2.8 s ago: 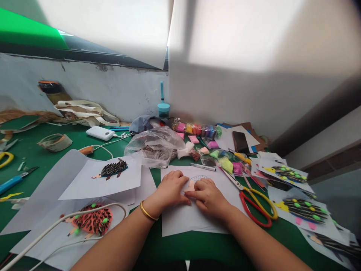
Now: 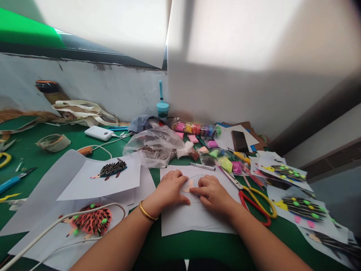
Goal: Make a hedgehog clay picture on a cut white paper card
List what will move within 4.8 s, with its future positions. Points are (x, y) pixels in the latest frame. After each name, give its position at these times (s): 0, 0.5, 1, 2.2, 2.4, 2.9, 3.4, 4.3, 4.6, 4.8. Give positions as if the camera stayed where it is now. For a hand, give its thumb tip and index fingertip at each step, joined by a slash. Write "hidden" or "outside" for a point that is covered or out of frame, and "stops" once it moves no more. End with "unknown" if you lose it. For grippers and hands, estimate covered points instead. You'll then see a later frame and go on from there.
left hand: (190, 206)/(189, 180) (189, 206)/(189, 180) (189, 206)/(189, 181) (189, 206)/(189, 180) (189, 206)/(189, 180) (189, 206)/(189, 180) (193, 198)/(192, 179) (191, 204)/(192, 183) stops
right hand: (203, 194)/(190, 191) (205, 192)/(192, 188) (202, 192)/(189, 186) (200, 191)/(189, 183) (200, 189)/(190, 182) (201, 186)/(191, 181) (205, 182)/(195, 174) (203, 185)/(192, 180) (202, 186)/(191, 181) (203, 185)/(193, 178)

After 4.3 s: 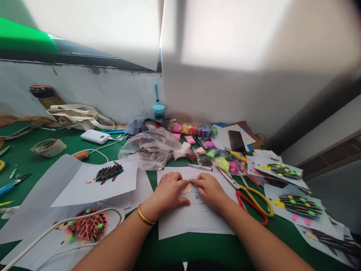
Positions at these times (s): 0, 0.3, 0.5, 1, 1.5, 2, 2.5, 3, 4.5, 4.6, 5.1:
left hand: (189, 206)/(189, 185) (189, 205)/(189, 185) (189, 205)/(190, 182) (190, 188)/(191, 183) (185, 184)/(187, 174) (188, 202)/(189, 173) (188, 202)/(189, 173) (188, 202)/(189, 173) (188, 204)/(187, 184) (188, 203)/(188, 183) (188, 202)/(187, 176)
right hand: (200, 187)/(189, 182) (199, 187)/(188, 183) (201, 186)/(190, 180) (201, 185)/(191, 177) (202, 186)/(191, 179) (199, 193)/(188, 189) (197, 195)/(187, 191) (197, 194)/(187, 191) (198, 189)/(188, 183) stops

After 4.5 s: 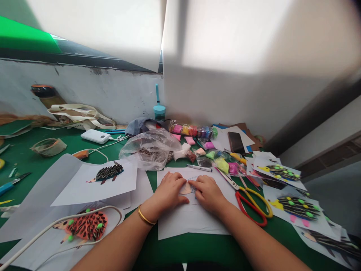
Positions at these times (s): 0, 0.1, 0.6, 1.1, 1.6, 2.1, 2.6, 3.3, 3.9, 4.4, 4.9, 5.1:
left hand: (187, 204)/(187, 184) (187, 204)/(187, 183) (188, 203)/(187, 176) (187, 203)/(187, 175) (188, 204)/(189, 181) (188, 203)/(190, 184) (190, 199)/(191, 183) (191, 207)/(190, 187) (192, 207)/(190, 188) (186, 204)/(186, 182) (186, 204)/(186, 179) (187, 203)/(187, 179)
right hand: (198, 190)/(188, 183) (197, 190)/(187, 183) (197, 191)/(186, 184) (196, 192)/(187, 186) (197, 192)/(188, 187) (199, 188)/(190, 180) (200, 188)/(191, 178) (200, 187)/(191, 178) (201, 189)/(190, 184) (199, 195)/(189, 195) (197, 196)/(186, 192) (197, 196)/(185, 192)

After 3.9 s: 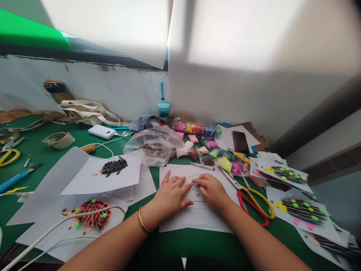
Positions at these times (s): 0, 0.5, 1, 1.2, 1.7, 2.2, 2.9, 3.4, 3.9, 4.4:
left hand: (193, 203)/(192, 184) (187, 200)/(188, 178) (187, 199)/(188, 176) (188, 199)/(188, 175) (188, 201)/(189, 183) (187, 202)/(189, 185) (187, 201)/(189, 183) (187, 201)/(189, 183) (186, 202)/(188, 185) (185, 204)/(187, 186)
right hand: (202, 186)/(192, 181) (201, 192)/(190, 191) (198, 193)/(187, 188) (198, 193)/(186, 188) (199, 192)/(187, 188) (197, 195)/(186, 190) (194, 196)/(185, 192) (193, 196)/(184, 191) (196, 193)/(187, 188) (196, 194)/(187, 190)

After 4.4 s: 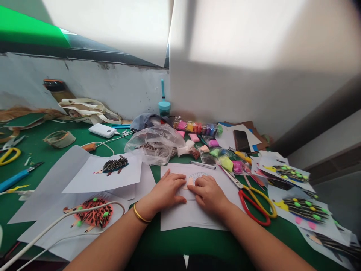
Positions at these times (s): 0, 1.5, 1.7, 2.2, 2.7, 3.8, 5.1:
right hand: (197, 193)/(188, 188) (196, 194)/(188, 188) (196, 193)/(187, 188) (195, 194)/(186, 188) (196, 191)/(188, 185) (199, 188)/(190, 179) (199, 193)/(189, 190)

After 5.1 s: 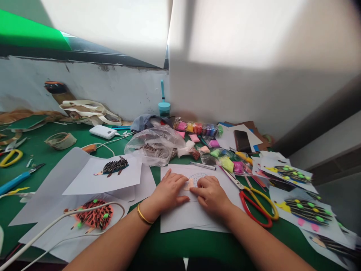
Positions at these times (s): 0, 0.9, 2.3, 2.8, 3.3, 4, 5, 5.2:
small plastic bag of black clay: (209, 160) (209, 160) (208, 158) (195, 163) (193, 169) (193, 171) (203, 161) (202, 163)
left hand: (188, 200)/(190, 182) (188, 199)/(191, 187) (196, 188)/(195, 170) (189, 166)/(190, 166) (187, 168)/(188, 168) (192, 170)/(192, 171) (187, 164)/(188, 165) (189, 165)/(185, 168)
right hand: (199, 194)/(190, 191) (210, 178)/(201, 170) (212, 160)/(210, 157) (198, 168)/(194, 160) (194, 172)/(191, 167) (193, 174)/(190, 170) (206, 165)/(202, 158) (206, 166)/(201, 160)

